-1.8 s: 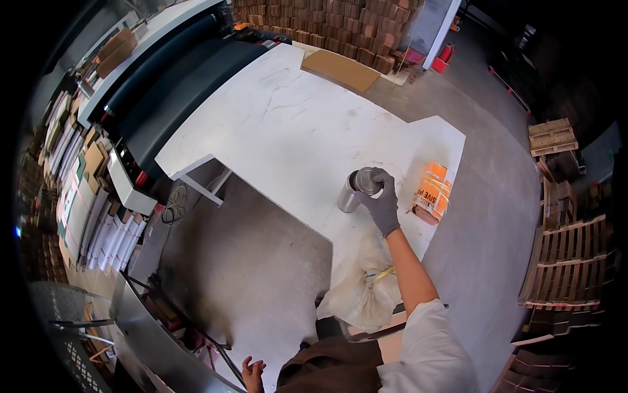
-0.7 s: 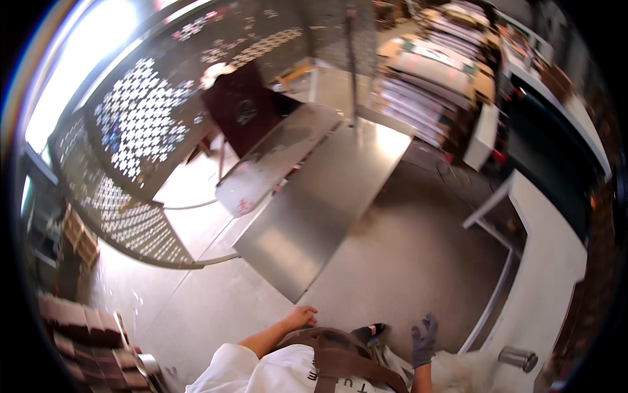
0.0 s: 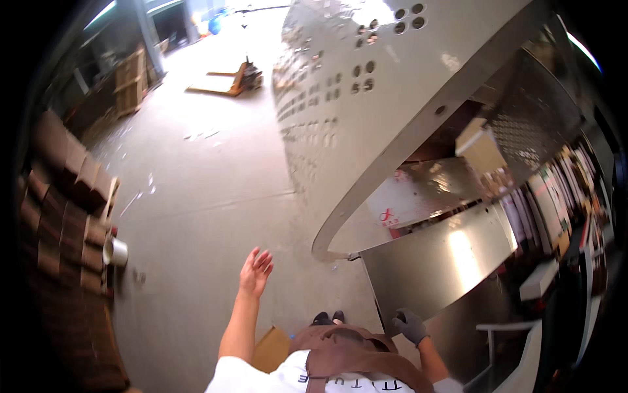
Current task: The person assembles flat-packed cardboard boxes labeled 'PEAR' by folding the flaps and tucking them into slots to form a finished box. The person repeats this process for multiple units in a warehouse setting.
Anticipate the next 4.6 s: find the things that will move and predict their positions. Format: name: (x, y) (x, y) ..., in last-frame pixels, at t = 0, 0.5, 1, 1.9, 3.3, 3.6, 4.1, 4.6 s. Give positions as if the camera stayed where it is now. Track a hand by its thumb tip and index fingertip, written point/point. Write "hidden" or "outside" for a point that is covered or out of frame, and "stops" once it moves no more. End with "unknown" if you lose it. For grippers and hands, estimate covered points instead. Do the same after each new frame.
left hand: (251, 255)/(257, 249) (284, 308)/(286, 311) (356, 276)/(353, 278) (382, 316)/(377, 315) (219, 219)/(225, 213) (215, 218)/(218, 219) (181, 217)/(182, 218) (244, 99)/(246, 99)
right hand: (394, 320)/(399, 311) (401, 300)/(410, 291) (475, 380)/(481, 392) outside (375, 302)/(393, 297) (346, 295)/(359, 298) (288, 236)/(294, 243) (289, 154)/(291, 161)

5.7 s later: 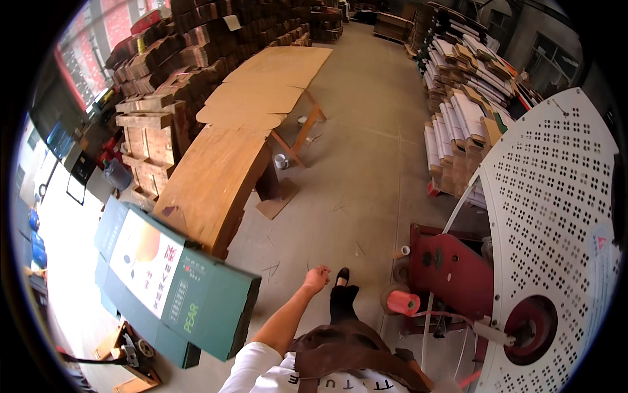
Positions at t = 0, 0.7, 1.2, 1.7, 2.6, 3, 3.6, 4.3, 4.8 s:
left hand: (325, 272)/(327, 273) (295, 193)/(295, 196) (283, 167)/(279, 164) (275, 173)/(271, 176) (282, 160)/(280, 159) (309, 136)/(309, 136) (319, 87)/(319, 86) (302, 79)/(301, 78) (260, 105)/(262, 104)
right hand: (394, 351)/(393, 353) (372, 194)/(372, 195) (325, 178)/(325, 181) (325, 167)/(323, 170) (321, 173)/(319, 178) (334, 188)/(335, 191) (361, 151)/(360, 153) (348, 123)/(346, 125) (310, 126)/(307, 128)

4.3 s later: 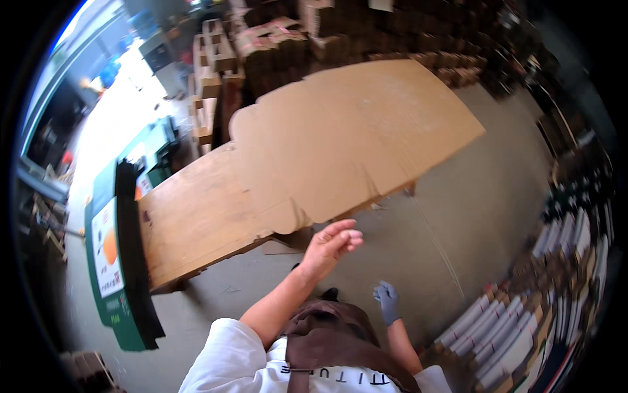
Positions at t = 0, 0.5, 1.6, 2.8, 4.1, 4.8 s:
green pear box blank with square flaps: (106, 248) (106, 248) (110, 252) (109, 243) (190, 202) (178, 210)
left hand: (346, 233)/(352, 222) (243, 235)/(251, 231) (122, 305)/(114, 307) (104, 322)/(104, 323) (138, 273)/(126, 263) (178, 273)/(167, 261)
right hand: (381, 288)/(380, 283) (326, 266)/(326, 260) (137, 267)/(143, 269) (135, 252)/(144, 254) (231, 212)/(233, 212) (217, 234)/(230, 234)

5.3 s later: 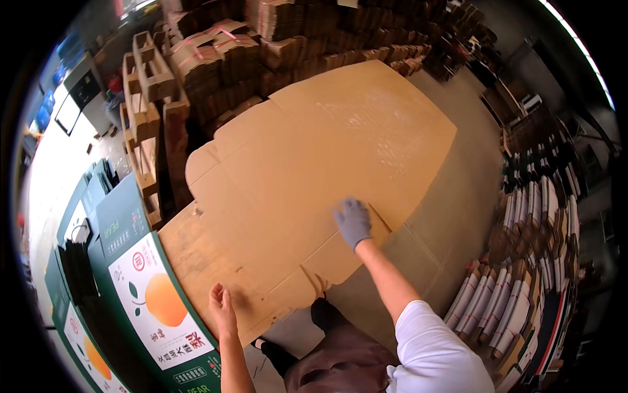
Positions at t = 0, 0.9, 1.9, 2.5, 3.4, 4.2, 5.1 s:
green pear box blank with rounded flaps and brown back: (275, 201) (340, 166) hidden (115, 384) (187, 293) (209, 257) (216, 266)
left hand: (225, 291)/(220, 285) (256, 275)/(237, 263) unknown
right hand: (337, 213)/(344, 203) (423, 182)/(427, 184) (58, 247)/(65, 233) (93, 318)/(99, 303) unknown

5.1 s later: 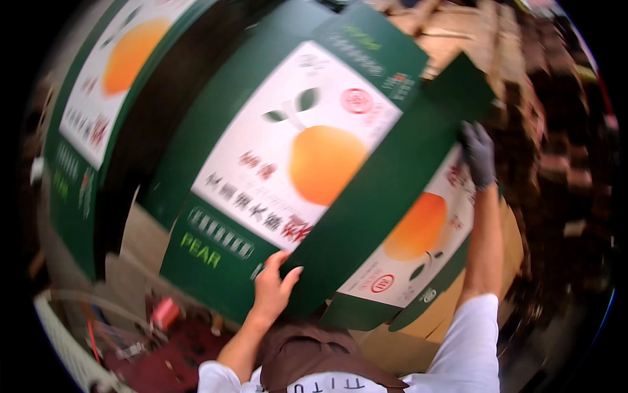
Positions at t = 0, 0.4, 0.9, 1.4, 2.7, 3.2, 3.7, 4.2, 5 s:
green pear box blank with square flaps: (297, 147) (297, 147) (297, 147) (297, 147) (291, 197) (292, 198) (292, 198) (292, 197) (308, 156)
green pear box blank with rounded flaps and brown back: (407, 231) (391, 229) (530, 291) (393, 241) (395, 241) (396, 241) (398, 240) (395, 239) (407, 223)
left hand: (298, 271)/(287, 254) (257, 284)/(243, 269) (347, 323)/(339, 302) (296, 294)/(290, 287) (305, 295)/(308, 279) (305, 292)/(307, 277) (304, 292)/(307, 276) (305, 292)/(308, 276) (301, 295)/(302, 280)
right hand: (462, 123)/(455, 121) (425, 127)/(430, 129) unknown

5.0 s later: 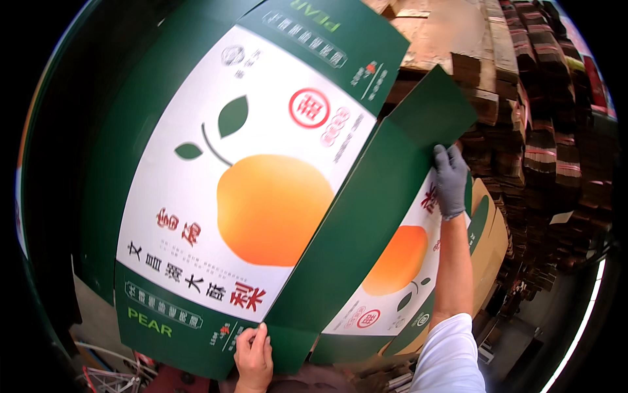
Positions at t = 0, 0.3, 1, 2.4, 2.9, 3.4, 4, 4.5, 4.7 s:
green pear box blank with square flaps: (240, 182) (242, 178) (242, 177) (239, 175) (240, 178) (243, 187) (247, 181) (243, 182) (245, 165)
green pear box blank with rounded flaps and brown back: (385, 251) (388, 249) (387, 251) (394, 249) (389, 255) (377, 273) (374, 259) stops
left hand: (267, 340)/(264, 327) (265, 339)/(261, 325) (266, 339)/(262, 325) (264, 339)/(260, 326) (264, 337)/(261, 323) (259, 341)/(254, 327) (180, 351)/(179, 347) (179, 354)/(178, 351) (164, 356)/(150, 350)
right hand: (438, 147)/(439, 160) (433, 149)/(435, 163) (427, 149)/(431, 163) (369, 160)/(380, 132) (358, 162)/(371, 134) (349, 169)/(364, 142) (347, 155)/(362, 129) (346, 163)/(361, 137) (344, 168)/(360, 142)

